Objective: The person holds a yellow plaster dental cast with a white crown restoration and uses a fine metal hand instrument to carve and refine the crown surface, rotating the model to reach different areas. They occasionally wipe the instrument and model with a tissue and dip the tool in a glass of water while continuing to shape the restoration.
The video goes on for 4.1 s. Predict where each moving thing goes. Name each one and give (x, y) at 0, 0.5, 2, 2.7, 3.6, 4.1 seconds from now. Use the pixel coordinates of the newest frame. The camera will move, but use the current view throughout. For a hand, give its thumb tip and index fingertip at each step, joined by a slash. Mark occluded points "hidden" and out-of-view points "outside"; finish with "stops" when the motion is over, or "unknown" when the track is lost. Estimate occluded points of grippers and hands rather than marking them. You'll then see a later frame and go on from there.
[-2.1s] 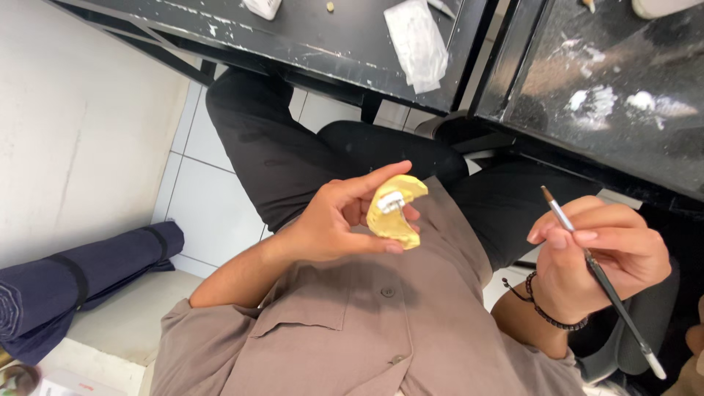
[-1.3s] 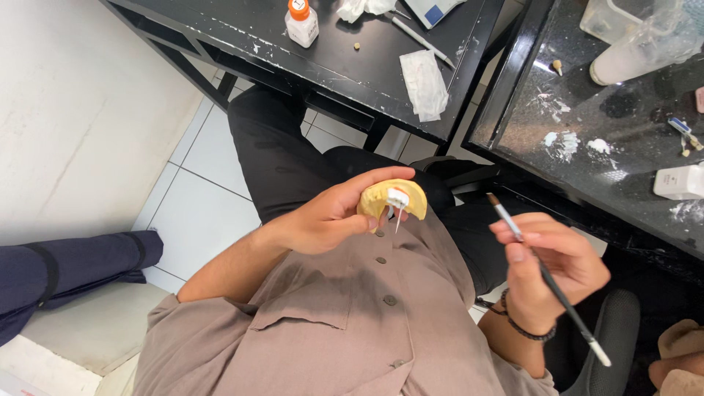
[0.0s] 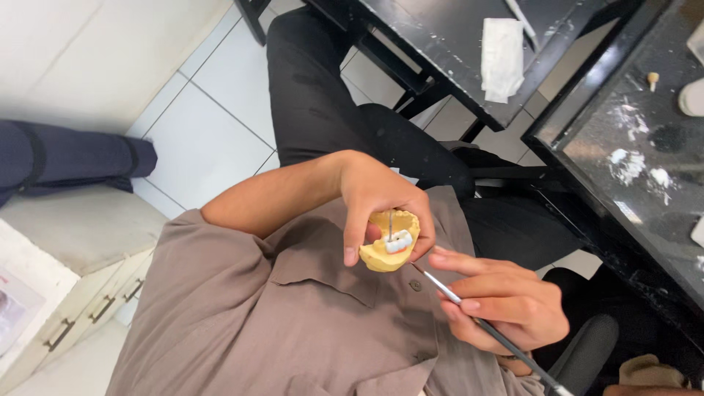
yellow plaster dental cast with white crown: (389, 241) (390, 224) (480, 81) outside outside outside
black-handled fine brush: (491, 330) (461, 320) (612, 301) (504, 268) (505, 266) (506, 262)
left hand: (345, 268)/(397, 261) (347, 251)/(399, 246) (494, 144)/(501, 61) (629, 6)/outside (679, 44)/outside (641, 73)/outside
right hand: (443, 303)/(470, 296) (418, 275)/(447, 274) (629, 252)/(631, 258) (533, 233)/(533, 224) stops

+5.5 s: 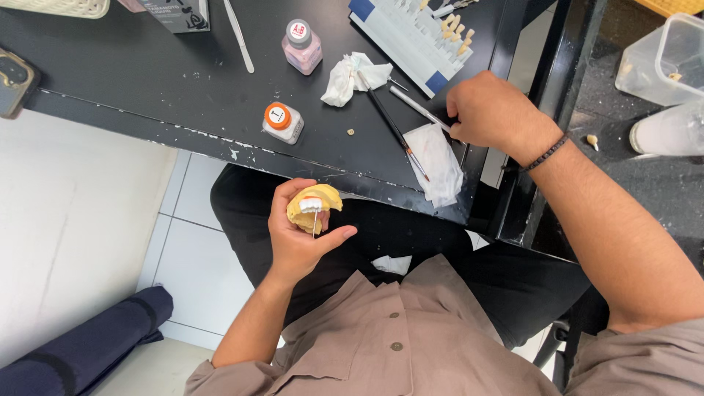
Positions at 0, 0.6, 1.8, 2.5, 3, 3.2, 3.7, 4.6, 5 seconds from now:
yellow plaster dental cast with white crown: (312, 207) (289, 259) (318, 248) (275, 266) (268, 272) (271, 275) (331, 246) (376, 155) (369, 151)
silver metal carving knife: (422, 111) (437, 99) hidden (447, 245) (446, 248) (460, 254) (446, 303) (435, 280) (444, 278)
left hand: (352, 231)/(315, 186) (350, 299)/(306, 255) (382, 296)/(347, 252) (327, 303)/(283, 261) (315, 310)/(273, 270) (319, 314)/(277, 273) (381, 292)/(348, 246) (410, 200)/(398, 139) (395, 206)/(381, 177)
right hand: (460, 127)/(456, 115) (475, 132)/(479, 121) unknown

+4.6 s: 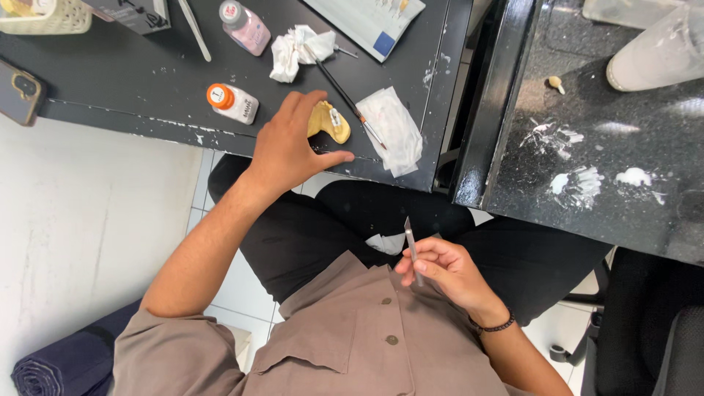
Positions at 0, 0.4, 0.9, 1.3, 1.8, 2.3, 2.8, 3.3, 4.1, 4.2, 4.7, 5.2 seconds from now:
silver metal carving knife: (412, 251) (420, 247) (422, 250) (441, 279) (485, 263) (433, 257) (377, 247) (382, 301) (432, 389) (429, 395) outside (356, 269)
crumpled white tissue: (385, 243) (385, 243) (388, 249) (392, 251) (407, 238) (350, 189) (342, 209) (372, 244) (344, 260) (356, 271) (379, 300) (307, 219)
left hand: (348, 160)/(323, 95) (329, 166)/(297, 134) (388, 261)/(389, 250) (391, 277)/(378, 258) (410, 248)/(408, 239) (378, 218)/(384, 203) (329, 221)/(343, 207) (352, 280)/(351, 244) (330, 329)/(323, 292) (344, 352)/(334, 311) outside/(368, 339) (288, 241)/(256, 225)
right hand: (417, 262)/(407, 256) (425, 254)/(412, 252) (430, 261)/(415, 253) (449, 286)/(435, 276) (494, 271)/(478, 261) (447, 271)/(436, 261) (390, 264)/(385, 254) (380, 306)/(381, 296) (428, 395)/outside outside outside (365, 288)/(372, 281)

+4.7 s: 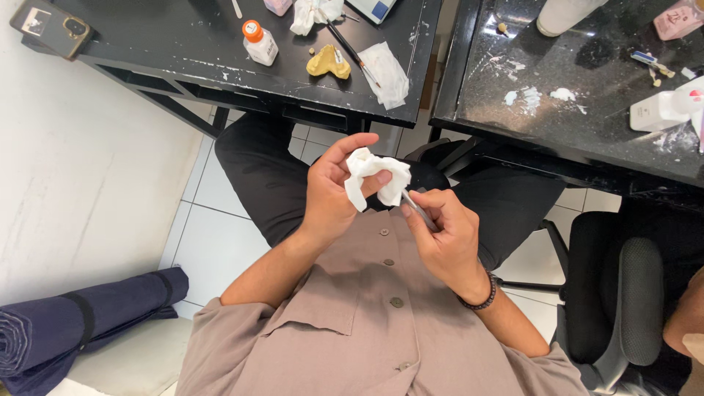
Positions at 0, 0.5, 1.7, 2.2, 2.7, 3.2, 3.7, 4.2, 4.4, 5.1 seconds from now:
yellow plaster dental cast with white crown: (328, 63) (328, 63) (332, 67) (339, 86) (360, 159) (378, 186) (395, 197) (377, 178) (319, 139) (275, 146)
black-handled fine brush: (349, 48) (349, 48) (349, 48) (349, 48) (349, 48) (349, 48) (349, 48) (349, 48) (349, 48) (341, 22)
silver metal carving knife: (419, 211) (364, 158) (450, 93) (468, 121) (489, 215) (471, 267) (524, 259) (543, 210) (469, 109) (342, 58)
crumpled white tissue: (376, 178) (314, 136) outside stops
left hand: (386, 176)/(375, 138) (309, 115)/(285, 100) (359, 54)/outside (345, 66)/(314, 2) (331, 188)/(324, 54) (368, 225)/(329, 79) (381, 195)/(395, 143) (354, 165)/(358, 124) (311, 147)/(279, 80) (274, 142)/(218, 79)
right hand: (408, 208)/(416, 200) (366, 164)/(371, 158) (471, 67)/(426, 72) (503, 100)/(442, 90) (427, 185)/(438, 169) (405, 221)/(422, 214) (480, 208)/(505, 203) (487, 152)/(511, 153) (404, 106)/(406, 94) (332, 33)/(339, 16)

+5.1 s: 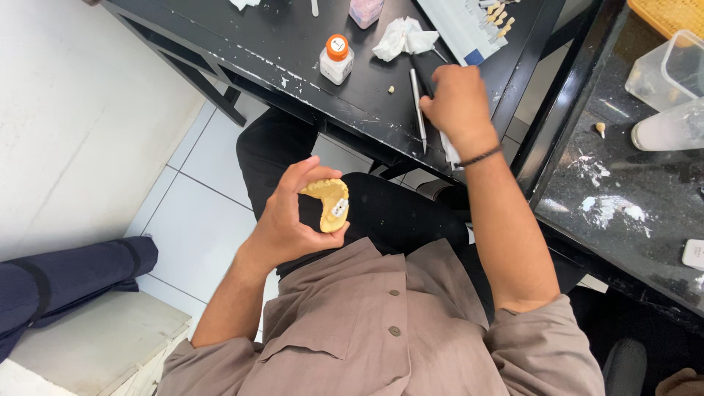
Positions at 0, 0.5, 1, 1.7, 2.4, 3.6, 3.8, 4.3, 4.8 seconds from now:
yellow plaster dental cast with white crown: (329, 204) (350, 228) (412, 245) (403, 199) (372, 192) (336, 200) (321, 198) (366, 209) (443, 239)
black-handled fine brush: (424, 75) outside outside (484, 178) (465, 183) (422, 83) (427, 95) stops
silver metal carving knife: (418, 110) (418, 110) (418, 110) (418, 110) (418, 110) (418, 110) (418, 110) (418, 108) (560, 275)
left hand: (345, 223)/(314, 159) (364, 248)/(339, 182) (414, 265)/(416, 196) (413, 230)/(384, 132) (381, 210)/(354, 126) (350, 220)/(300, 139) (335, 216)/(285, 139) (379, 239)/(336, 147) (446, 281)/(423, 172)
right hand: (421, 96)/(434, 81) outside outside (494, 170)/(505, 161) (460, 174)/(464, 164) (415, 124)/(428, 128) (426, 110)/(442, 100) (417, 128)/(429, 128) (539, 269)/(539, 263)

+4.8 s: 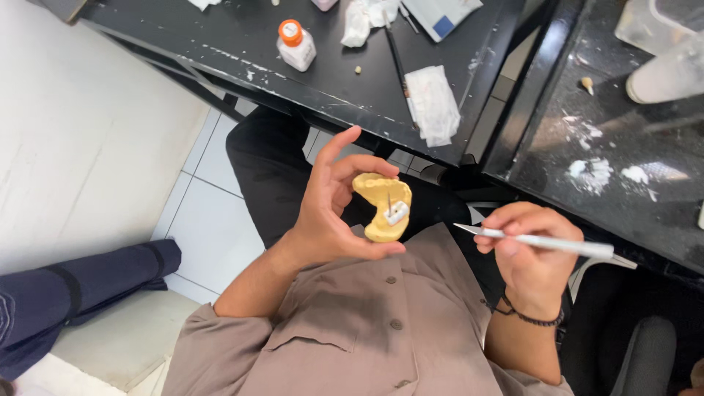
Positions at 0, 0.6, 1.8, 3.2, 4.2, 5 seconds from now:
yellow plaster dental cast with white crown: (385, 206) (444, 248) (438, 245) (479, 247) (475, 246) (461, 266)
silver metal carving knife: (533, 240) (568, 339) (476, 268) (519, 275) (520, 274) (502, 293)
left hand: (397, 252)/(353, 134) (440, 290)/(435, 154) (429, 273)/(438, 173) (382, 209)/(379, 154) (413, 244)/(423, 206) (304, 282)/(279, 246)
right hand: (507, 234)/(509, 228) (534, 313)/(534, 298) (428, 255)/(480, 252) (474, 245)/(527, 259) (465, 245)/(528, 262) (450, 262)/(514, 284)

